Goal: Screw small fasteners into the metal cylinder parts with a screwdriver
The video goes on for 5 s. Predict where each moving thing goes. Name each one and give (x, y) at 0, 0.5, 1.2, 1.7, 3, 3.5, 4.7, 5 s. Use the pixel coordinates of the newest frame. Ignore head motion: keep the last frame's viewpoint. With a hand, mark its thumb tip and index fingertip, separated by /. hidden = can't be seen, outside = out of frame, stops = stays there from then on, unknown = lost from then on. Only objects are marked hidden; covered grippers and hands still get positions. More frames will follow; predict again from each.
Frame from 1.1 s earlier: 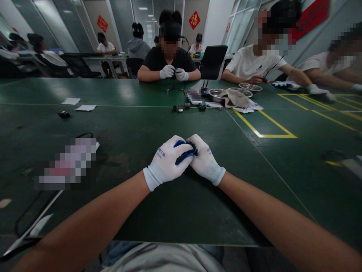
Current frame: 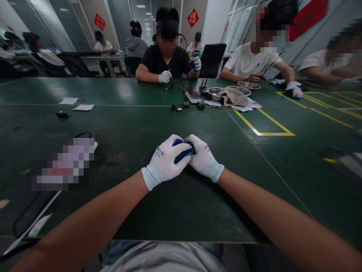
metal cylinder with shaft: (191, 147) (190, 148) (190, 147) (190, 143) (190, 145) (190, 147) (193, 142) (199, 139)
left hand: (189, 156)/(192, 149) (189, 155)/(191, 150) (188, 155)/(191, 149) (189, 156)/(189, 148) (188, 152)/(189, 146) (189, 155)/(189, 146) (184, 148)/(185, 136) (178, 141)/(175, 135)
right hand: (182, 151)/(184, 149) (183, 150)/(184, 150) (182, 151)/(182, 150) (180, 151)/(182, 128) (184, 149)/(183, 147) (182, 151)/(184, 150) (186, 142)/(189, 142) (189, 137)/(193, 140)

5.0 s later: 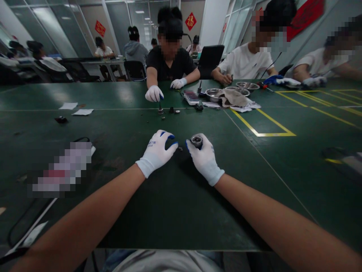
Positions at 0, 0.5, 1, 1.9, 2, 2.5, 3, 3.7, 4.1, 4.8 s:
metal cylinder with shaft: (196, 141) (194, 144) (193, 144) (191, 146) (191, 146) (190, 147) (189, 147) stops
left hand: (175, 144)/(173, 138) (163, 135)/(160, 130) (154, 126)/(144, 118) (152, 126)/(144, 119) (152, 126)/(144, 119) (152, 126)/(145, 120) (153, 126)/(146, 121) (153, 125)/(143, 118) (152, 125)/(144, 119) (156, 116)/(140, 110)
right hand: (186, 140)/(191, 143) (184, 143)/(188, 145) (183, 144)/(187, 146) (181, 146)/(185, 147) (181, 146)/(185, 147) (181, 147)/(184, 148) (180, 148)/(184, 148) (180, 149)/(183, 149) stops

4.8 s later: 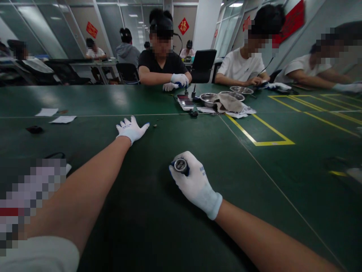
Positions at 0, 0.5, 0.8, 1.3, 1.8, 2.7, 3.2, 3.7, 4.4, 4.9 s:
metal cylinder with shaft: (181, 165) (183, 155) (185, 152) (191, 154) (203, 157) (155, 151) (152, 150) stops
left hand: (148, 123)/(131, 116) (173, 121)/(164, 113) (189, 121)/(182, 111) (190, 141)/(186, 128) (178, 153)/(182, 145) (165, 150)/(164, 142) (164, 148)/(162, 143) (165, 148)/(164, 145) stops
right hand: (171, 166)/(174, 167) (171, 165)/(173, 166) (171, 164)/(173, 166) (177, 159)/(179, 161) (192, 145)/(193, 148) (173, 157)/(173, 152) (236, 135)/(238, 136) unknown

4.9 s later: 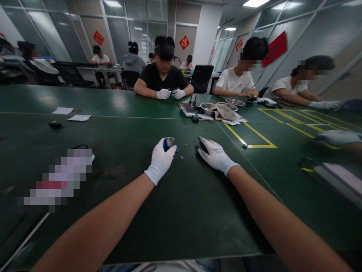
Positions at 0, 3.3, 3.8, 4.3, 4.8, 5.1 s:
metal cylinder with shaft: (169, 143) (167, 111) stops
metal cylinder with shaft: hidden (234, 130) (200, 143) (191, 144) (191, 144) (185, 145)
left hand: (174, 146)/(173, 143) (175, 154)/(177, 146) (180, 156)/(181, 140) (177, 148)/(176, 146) (167, 139)/(169, 143) (176, 143)/(176, 141)
right hand: (197, 150)/(198, 139) (225, 132)/(232, 129) (194, 138)/(203, 140) (184, 140)/(191, 142) (185, 139)/(192, 142) (180, 142)/(185, 145)

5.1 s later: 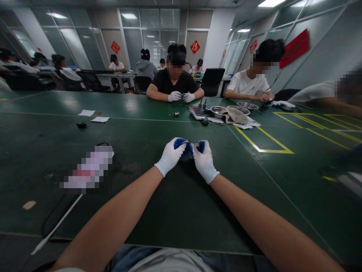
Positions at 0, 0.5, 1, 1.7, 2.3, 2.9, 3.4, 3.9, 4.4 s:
metal cylinder with shaft: (196, 146) (210, 145) (207, 146) (203, 144) (199, 145) stops
black round cap: (186, 146) (175, 137) (178, 123) (186, 119) stops
left hand: (187, 144)/(187, 142) (174, 135)/(174, 134) (173, 122)/(174, 121) (187, 149)/(189, 137) (193, 144)/(193, 143) (194, 148)/(194, 148) (194, 154)/(196, 146) (194, 155)/(197, 146) (185, 147)/(189, 140)
right hand: (190, 143)/(196, 145) (206, 139)/(209, 144) (203, 140)/(207, 142) (196, 145)/(200, 138) (192, 150)/(195, 138) (191, 151)/(194, 140) (194, 151)/(195, 140) stops

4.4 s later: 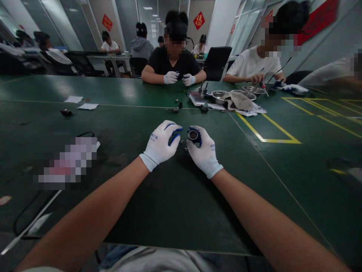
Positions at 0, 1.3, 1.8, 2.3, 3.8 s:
left hand: (178, 138)/(182, 130) (181, 148)/(179, 145) (179, 145)/(178, 145) (179, 137)/(183, 133) (189, 143)/(188, 143)
right hand: (188, 139)/(189, 128) (191, 140)/(192, 135) (191, 142)/(190, 137) (190, 142)/(187, 138) (184, 148)/(184, 140)

